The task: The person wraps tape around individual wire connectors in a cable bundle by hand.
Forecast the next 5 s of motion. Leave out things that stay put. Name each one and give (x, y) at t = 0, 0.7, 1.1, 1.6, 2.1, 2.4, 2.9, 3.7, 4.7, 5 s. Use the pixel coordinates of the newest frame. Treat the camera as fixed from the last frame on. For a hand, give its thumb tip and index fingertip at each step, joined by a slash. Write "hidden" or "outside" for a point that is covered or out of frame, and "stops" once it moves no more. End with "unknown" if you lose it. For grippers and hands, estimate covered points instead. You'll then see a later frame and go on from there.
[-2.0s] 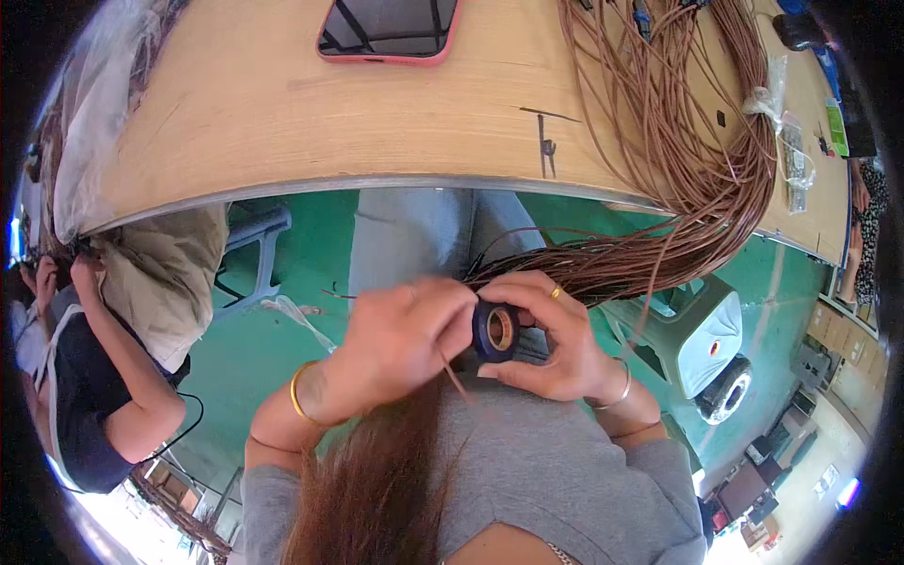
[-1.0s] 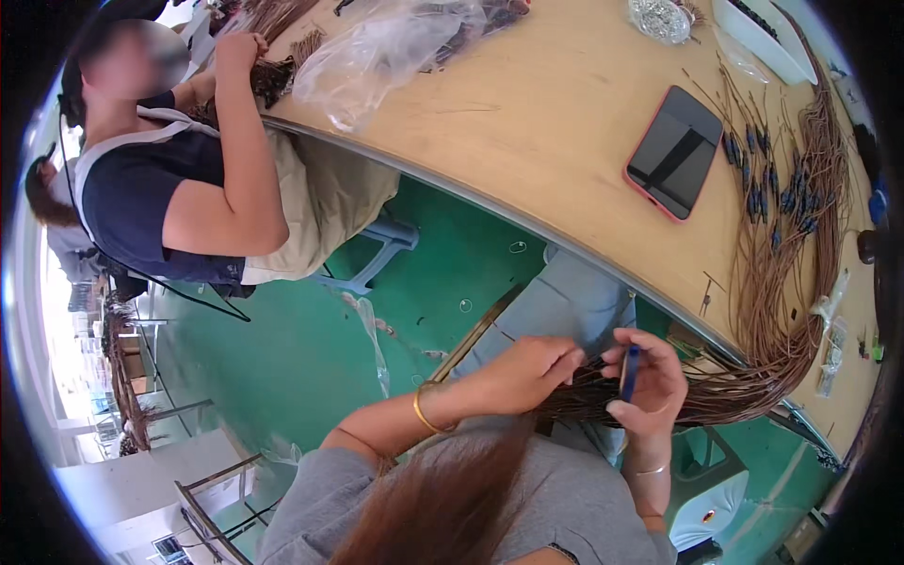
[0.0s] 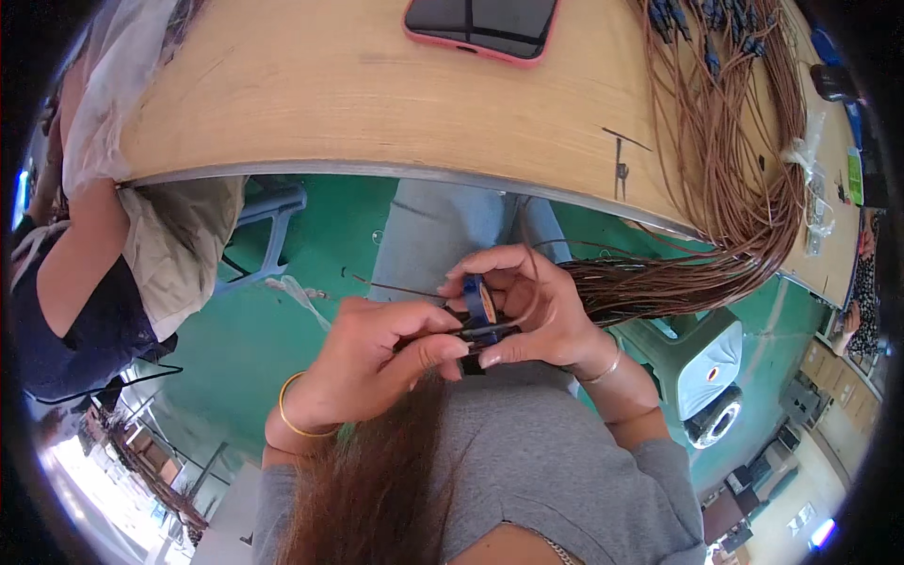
roll of dark blue tape: (480, 308) (509, 348) (512, 354) (509, 348) (512, 348) (514, 348) (511, 335) (516, 347) (508, 307) (510, 302)
brown cable with black connector: (477, 332) (502, 366) (506, 370) (508, 370) (509, 372) (509, 366) (507, 349) (503, 296) (518, 340) (511, 355)
left hand: (465, 347)/(464, 334) (479, 375)/(499, 380) (483, 384)/(503, 389) (486, 383)/(495, 395) (486, 382)/(481, 409) (487, 374)/(493, 389) (496, 361)/(506, 362) (463, 332)/(477, 291) (494, 361)/(490, 357) (498, 377)/(456, 374)
right hand: (491, 368)/(474, 269) (527, 383)/(495, 332) (534, 393)/(499, 343) (534, 400)/(500, 358) unknown

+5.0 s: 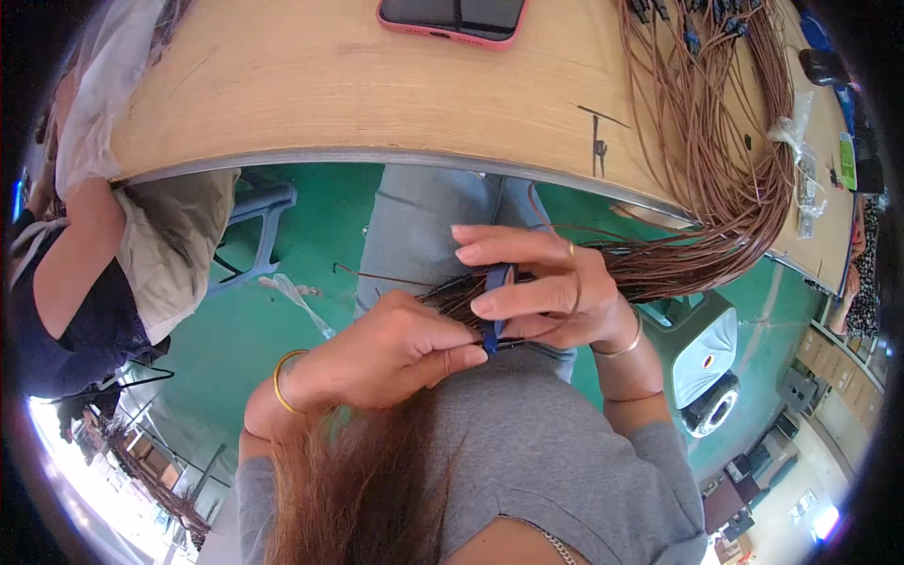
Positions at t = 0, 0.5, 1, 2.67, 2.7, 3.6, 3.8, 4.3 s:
roll of dark blue tape: (497, 290) (510, 288) (498, 296) (671, 312) (675, 325) (730, 263) (671, 310) (579, 326)
brown cable with black connector: (500, 343) (507, 352) (508, 359) (520, 281) (510, 279) hidden hidden outside
left hand: (488, 365)/(445, 363) (493, 367)/(463, 378) (494, 380)/(470, 377) (502, 324)/(502, 297) (503, 314)/(497, 293) (666, 14)/outside outside (489, 224)/(486, 215)
right hand: (504, 342)/(490, 312) (511, 336)/(504, 327) (502, 343)/(495, 300) (689, 400)/(668, 263) (688, 395)/(677, 258) (767, 323)/(738, 180) (654, 391)/(689, 254) (568, 400)/(583, 274)

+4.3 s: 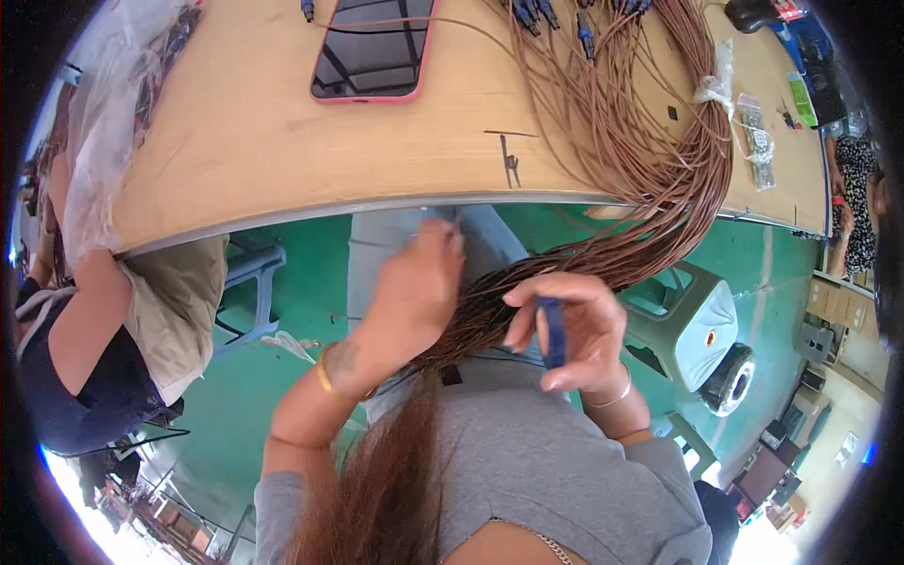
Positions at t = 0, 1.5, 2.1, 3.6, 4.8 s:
roll of dark blue tape: (551, 332) (464, 317) (457, 340) (466, 359) (438, 331)
brown cable with black connector: hidden (410, 298) (446, 342) (446, 322) (461, 355)
left hand: (459, 252)/(455, 244) (404, 325)/(403, 298) (428, 363)/(432, 350) (425, 346)/(433, 331) (441, 376)/(441, 356)
right hand: (553, 403)/(548, 282) (476, 357)/(455, 295) (488, 380)/(435, 318) (485, 406)/(454, 336) (460, 364)/(433, 293)

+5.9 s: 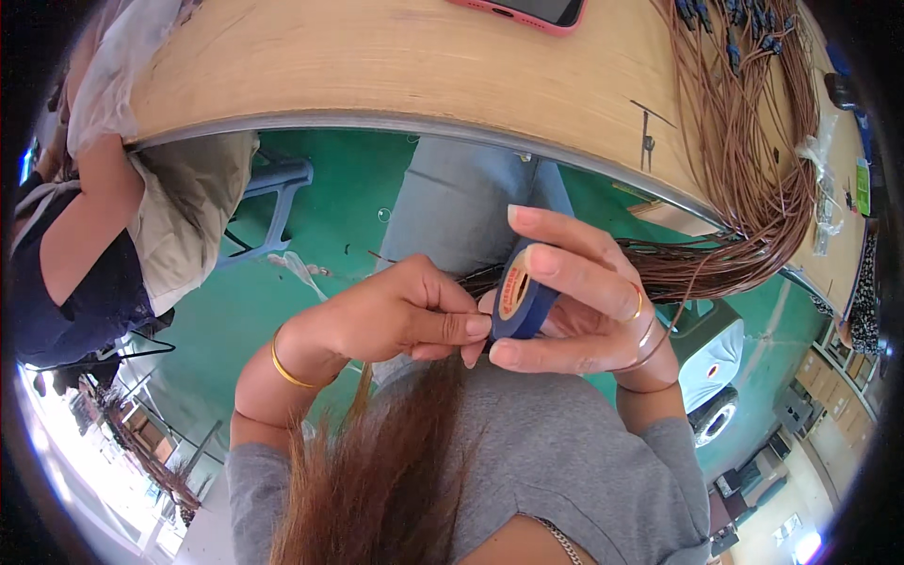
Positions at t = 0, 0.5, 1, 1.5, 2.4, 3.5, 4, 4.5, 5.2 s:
roll of dark blue tape: (523, 290) (515, 263) (507, 280) (477, 281) (506, 319) (528, 316) (517, 335) (649, 343) (614, 355)
brown cable with black connector: (494, 333) (515, 342) (510, 346) (489, 343) (480, 286) (504, 306) (501, 300) (484, 281) (744, 2)
left hand: (497, 330)/(470, 365) (500, 346)/(475, 373) (485, 359)/(484, 359) (471, 350)/(470, 356) (461, 298)/(468, 290) (486, 310)/(487, 310) (490, 317)/(490, 313) (475, 296)/(479, 281) outside
right hand: (512, 302)/(498, 359) (509, 304)/(503, 297) (505, 353)/(500, 287) (494, 342)/(483, 317) (485, 353)/(491, 302) (508, 325)/(508, 292) (510, 376)/(507, 292) (690, 396)/(637, 326) (611, 393)/(598, 334)

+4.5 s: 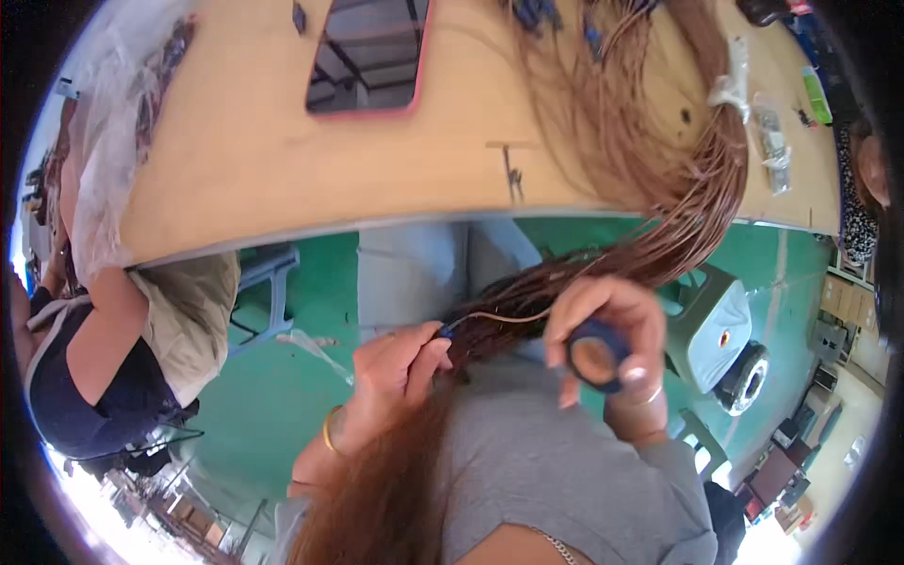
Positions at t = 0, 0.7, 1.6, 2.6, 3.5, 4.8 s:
roll of dark blue tape: (597, 355) (580, 369) (610, 333) (501, 325) (506, 332) (505, 331)
brown cable with black connector: (448, 329) outside hidden hidden hidden hidden
brown cable with black connector: hidden hidden hidden (456, 311) (484, 307) (451, 319)
left hand: (442, 345)/(443, 330) outside (575, 16)/outside (481, 342)/(490, 286) (473, 312)/(482, 297) (476, 324)/(480, 307)
right hand: (652, 398)/(586, 339) (587, 406)/(558, 354) (668, 348)/(606, 283) (501, 376)/(512, 275) (502, 370)/(513, 294) (500, 380)/(524, 293)

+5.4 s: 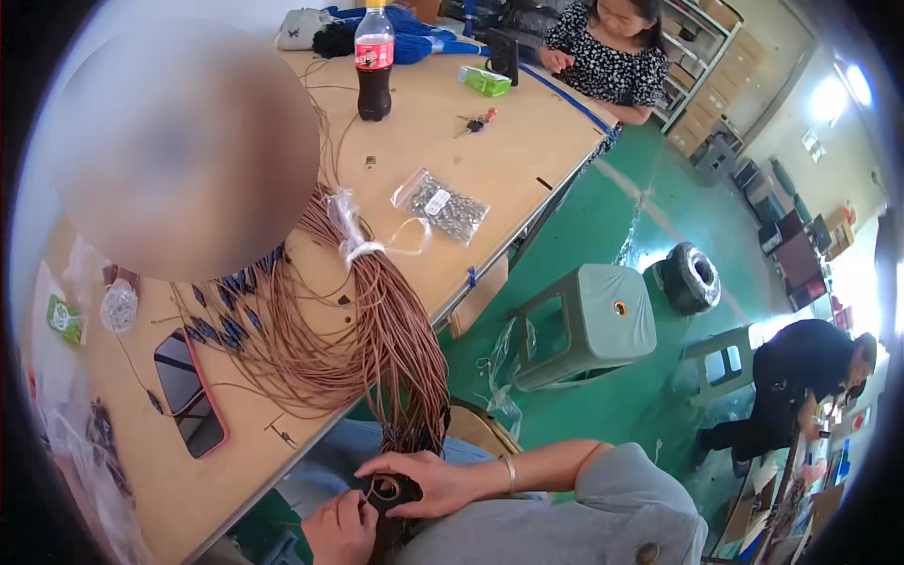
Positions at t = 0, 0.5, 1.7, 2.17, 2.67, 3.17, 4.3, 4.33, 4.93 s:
roll of dark blue tape: (391, 490) (390, 510) (381, 512) (395, 519) (403, 524) (409, 524) (388, 510) stops
brown cable with black connector: (348, 513) (339, 511) (384, 520) (396, 525) (401, 527) (403, 526) (417, 516) (416, 514) (407, 517)
left hand: (363, 484)/(352, 477) (361, 521)/(353, 500) (379, 528)/(381, 524) (394, 538)/(387, 529) (404, 542)/(392, 532) (407, 540)/(390, 529) (417, 540)/(406, 529) (417, 539)/(407, 529) (404, 533)/(400, 522)
right hand: (399, 514)/(365, 471) (405, 534)/(370, 495) (425, 532)/(358, 498) (435, 536)/(373, 511) (445, 535)/(379, 518) (446, 535)/(384, 522) (413, 523)/(376, 507) (412, 522)/(376, 506) (430, 535)/(373, 508)

